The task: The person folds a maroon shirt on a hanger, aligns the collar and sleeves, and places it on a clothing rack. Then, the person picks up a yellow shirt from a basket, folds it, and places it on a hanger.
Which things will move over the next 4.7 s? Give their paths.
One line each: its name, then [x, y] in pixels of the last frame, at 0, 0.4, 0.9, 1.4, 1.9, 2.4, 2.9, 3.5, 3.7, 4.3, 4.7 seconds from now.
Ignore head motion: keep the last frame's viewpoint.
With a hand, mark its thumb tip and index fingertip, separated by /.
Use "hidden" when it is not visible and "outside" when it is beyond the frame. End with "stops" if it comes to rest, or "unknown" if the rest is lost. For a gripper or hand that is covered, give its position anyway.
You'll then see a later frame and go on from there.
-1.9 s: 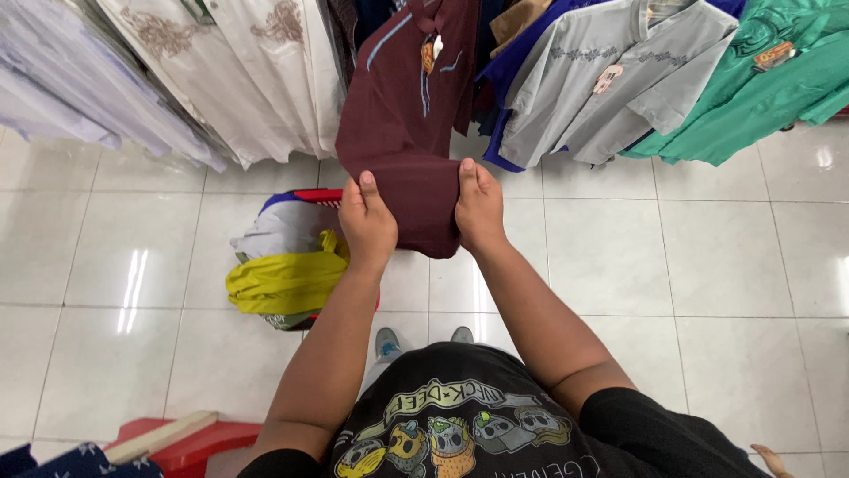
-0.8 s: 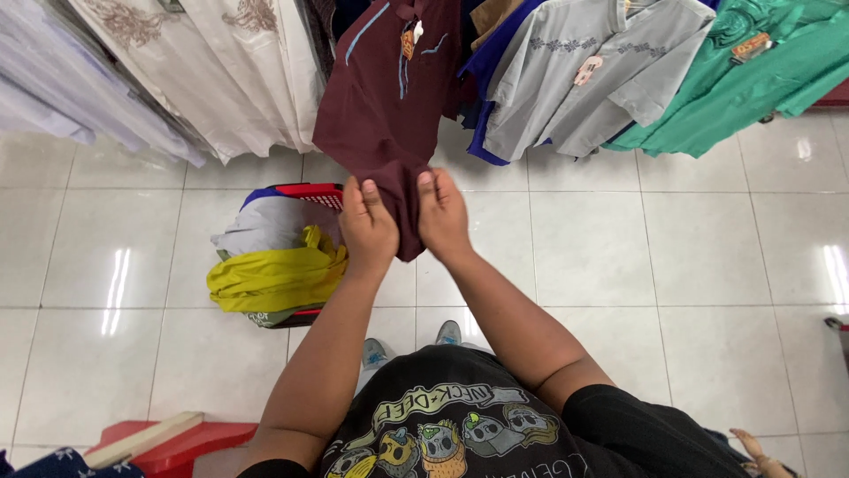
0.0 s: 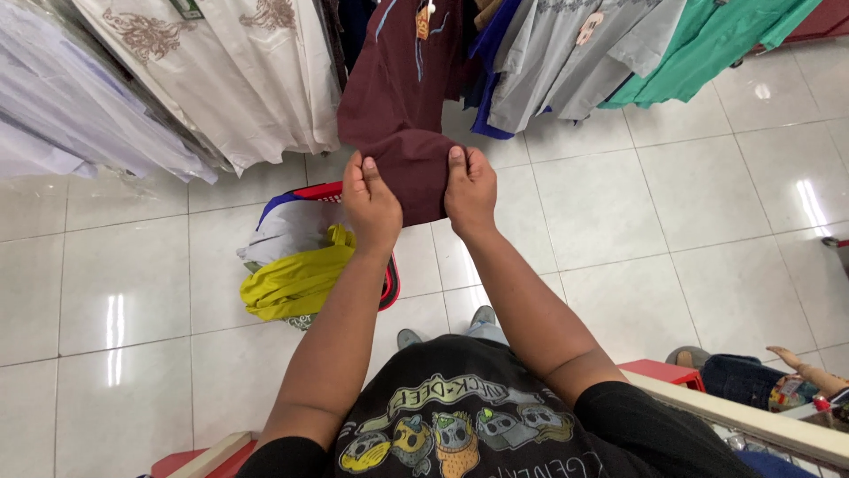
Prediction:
maroon shirt on a hanger: [402, 96] [399, 100] [382, 75] [408, 35] [410, 18] [414, 41] [427, 48] [440, 70] [454, 64] [461, 77] [455, 81]
left hand: [367, 162]/[374, 153] [368, 159]/[365, 146] [359, 137]/[342, 125] [397, 121]/[388, 123] [383, 55]/[357, 57] [384, 26]/[372, 34] [412, 62]/[403, 71] [347, 125]/[343, 129] [362, 101]/[360, 108] [342, 109]/[343, 127] [375, 133]/[366, 155]
right hand: [457, 144]/[449, 164] [462, 170]/[453, 186] [508, 190]/[501, 201] [533, 116]/[528, 129] [486, 37]/[485, 34] [457, 29]/[471, 19] [469, 24]/[449, 57] [543, 84]/[542, 93] [548, 88]/[545, 88] [584, 63]/[578, 74] [558, 116]/[553, 125]

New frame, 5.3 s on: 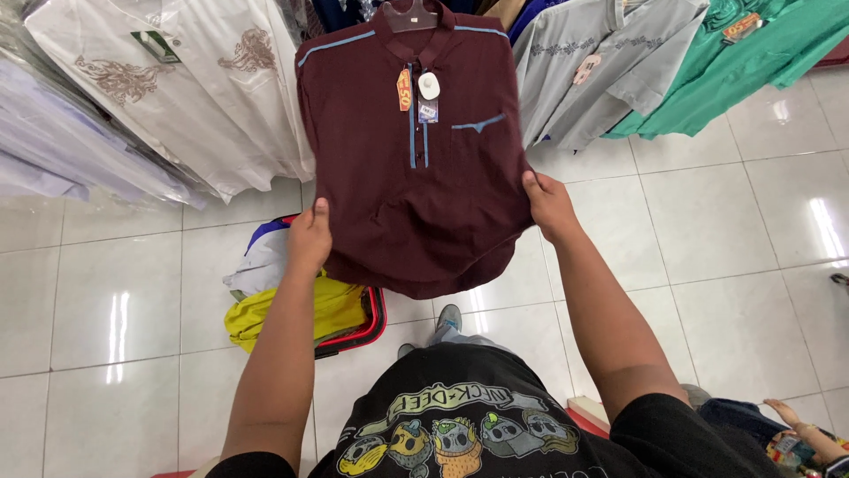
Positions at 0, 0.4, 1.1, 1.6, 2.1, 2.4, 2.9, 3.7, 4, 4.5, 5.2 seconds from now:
maroon shirt on a hanger: [417, 159] [417, 165] [409, 181] [429, 170] [450, 178] [447, 177] [460, 200] [406, 215] [394, 243] [395, 231] [422, 218]
left hand: [319, 202]/[326, 225] [296, 214]/[298, 241] [298, 224]/[310, 240] [310, 258]/[311, 283] [329, 285]/[330, 290] [341, 271]/[357, 285] [327, 284]/[330, 278] [251, 290]/[266, 288] [255, 322]/[266, 320] [271, 323]/[272, 328] [288, 317]/[293, 308]
right hand: [530, 171]/[524, 181] [564, 180]/[551, 188] [535, 200]/[526, 211] [573, 200]/[562, 211] [581, 211]/[575, 200] [558, 207]/[551, 219] [623, 213]/[608, 203] [566, 254]/[553, 256] [576, 301]/[558, 288] [552, 304]/[549, 299] [604, 256]/[591, 254]

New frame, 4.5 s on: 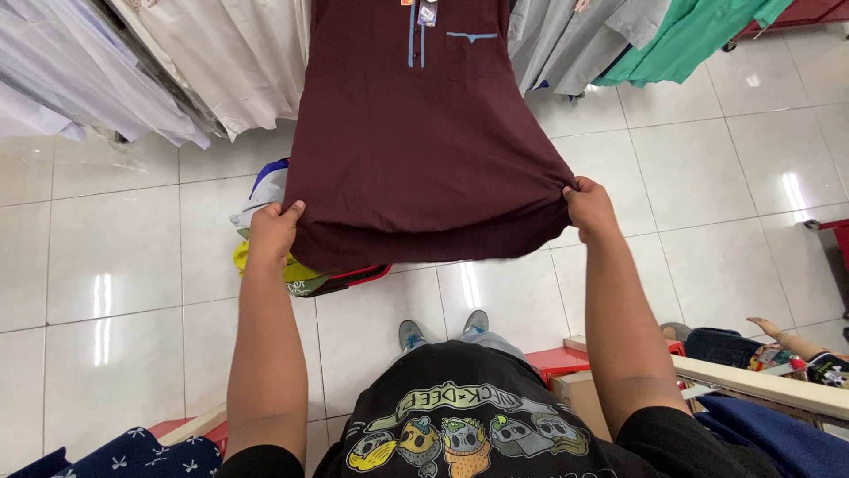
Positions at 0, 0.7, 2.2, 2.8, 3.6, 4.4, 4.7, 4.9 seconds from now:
maroon shirt on a hanger: [418, 113] [455, 76] [458, 61] [425, 81] [442, 81] [484, 58] [502, 48] [494, 51]
left hand: [300, 202]/[300, 208] [326, 172]/[326, 176] [336, 130]/[331, 115] [338, 155]/[333, 151] [362, 115]/[361, 111] [404, 91]/[402, 65] [467, 116]/[472, 90] [396, 128]/[394, 115]
right hand: [564, 188]/[560, 186] [618, 116]/[605, 119] [589, 104]/[589, 94] [531, 155]/[536, 146] [562, 137]/[564, 136] [587, 89]/[588, 78] [570, 91]/[569, 71] [617, 66]/[621, 55]

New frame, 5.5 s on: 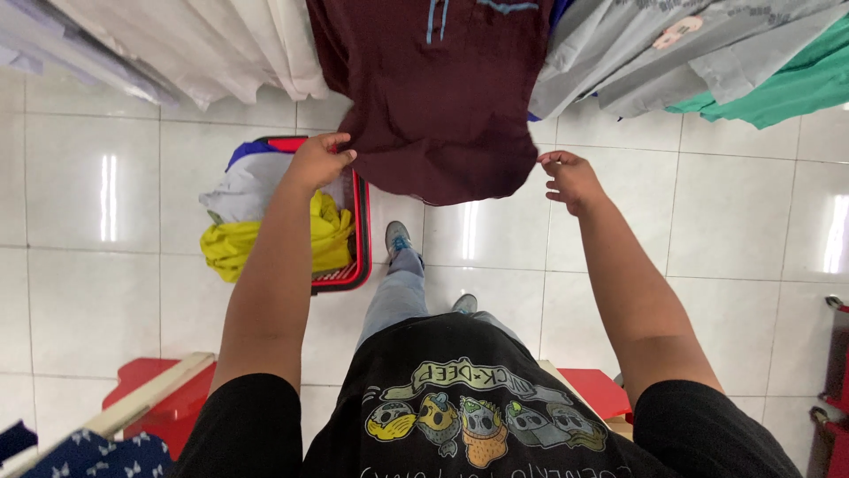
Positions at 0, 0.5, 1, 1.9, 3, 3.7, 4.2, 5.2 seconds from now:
maroon shirt on a hanger: [435, 82] outside outside outside outside outside outside outside
left hand: [352, 156]/[346, 140] outside outside outside outside outside outside outside
right hand: [544, 162]/[541, 158] [548, 71]/[547, 69] outside outside [532, 6]/[546, 17] outside outside outside

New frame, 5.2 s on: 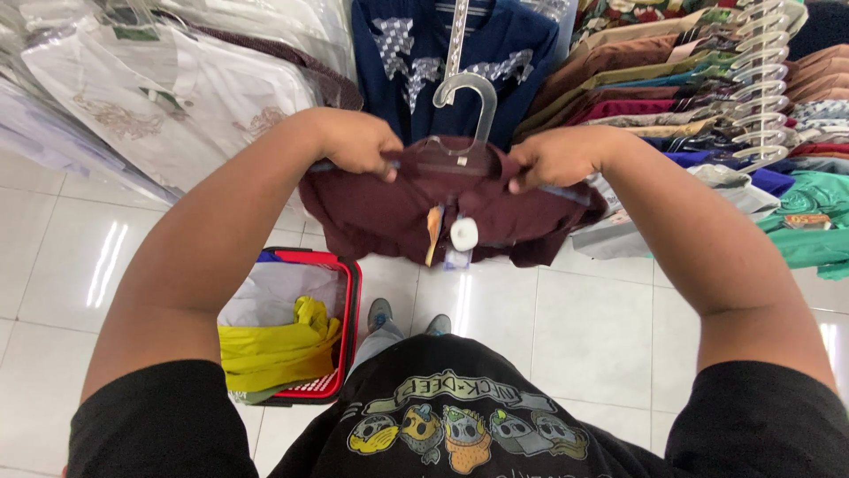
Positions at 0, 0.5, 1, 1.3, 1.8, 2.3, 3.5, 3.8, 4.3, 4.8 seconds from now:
maroon shirt on a hanger: [444, 212] [427, 204] [424, 199] [425, 189] [423, 173] [420, 186] [445, 237] [437, 229] [430, 224] [431, 199]
left hand: [394, 175]/[399, 177] [392, 135]/[383, 142] [397, 142]/[401, 140] [339, 152]/[342, 149] [318, 180]/[325, 179] [284, 205]/[284, 202] [361, 269]/[354, 271] [343, 246]/[337, 243] [317, 237]/[317, 225] [363, 200]/[368, 184]
right hand: [504, 193]/[496, 194] [503, 146]/[492, 139] [489, 152]/[479, 137] [508, 151]/[505, 132] [493, 136]/[513, 113] [510, 212]/[516, 203] [540, 275]/[542, 274] [542, 278]/[535, 269] [560, 293]/[560, 276] [522, 216]/[530, 200]

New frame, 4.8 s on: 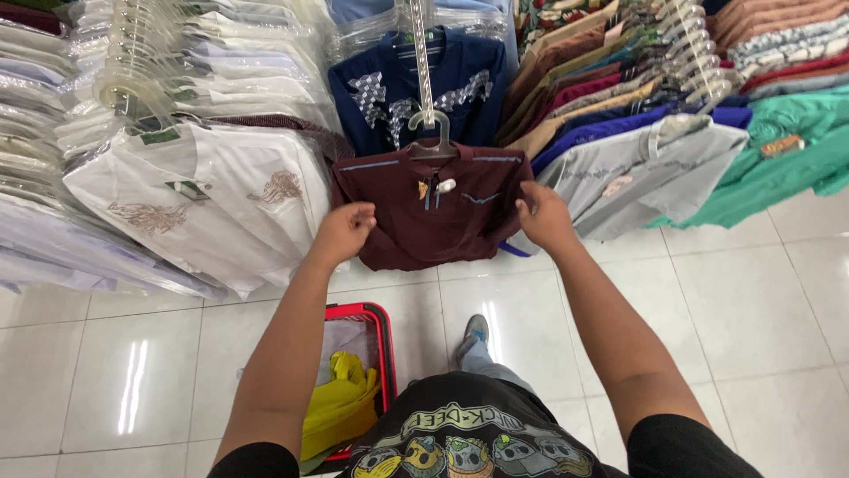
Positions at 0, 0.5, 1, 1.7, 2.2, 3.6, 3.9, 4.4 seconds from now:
maroon shirt on a hanger: [432, 210] [431, 199] [433, 192] [427, 131] [419, 115] [436, 110] stops
clear plastic hanger: hidden hidden hidden hidden hidden [424, 16] [430, 2] outside
left hand: [373, 223]/[375, 208] [383, 148]/[384, 122] [414, 106]/[420, 99] outside outside outside [421, 1]/outside outside
right hand: [518, 202]/[521, 186] [507, 143]/[491, 122] [446, 121]/[441, 123] [436, 20]/[431, 23] [432, 8]/[433, 4] [427, 8]/[439, 3] outside outside

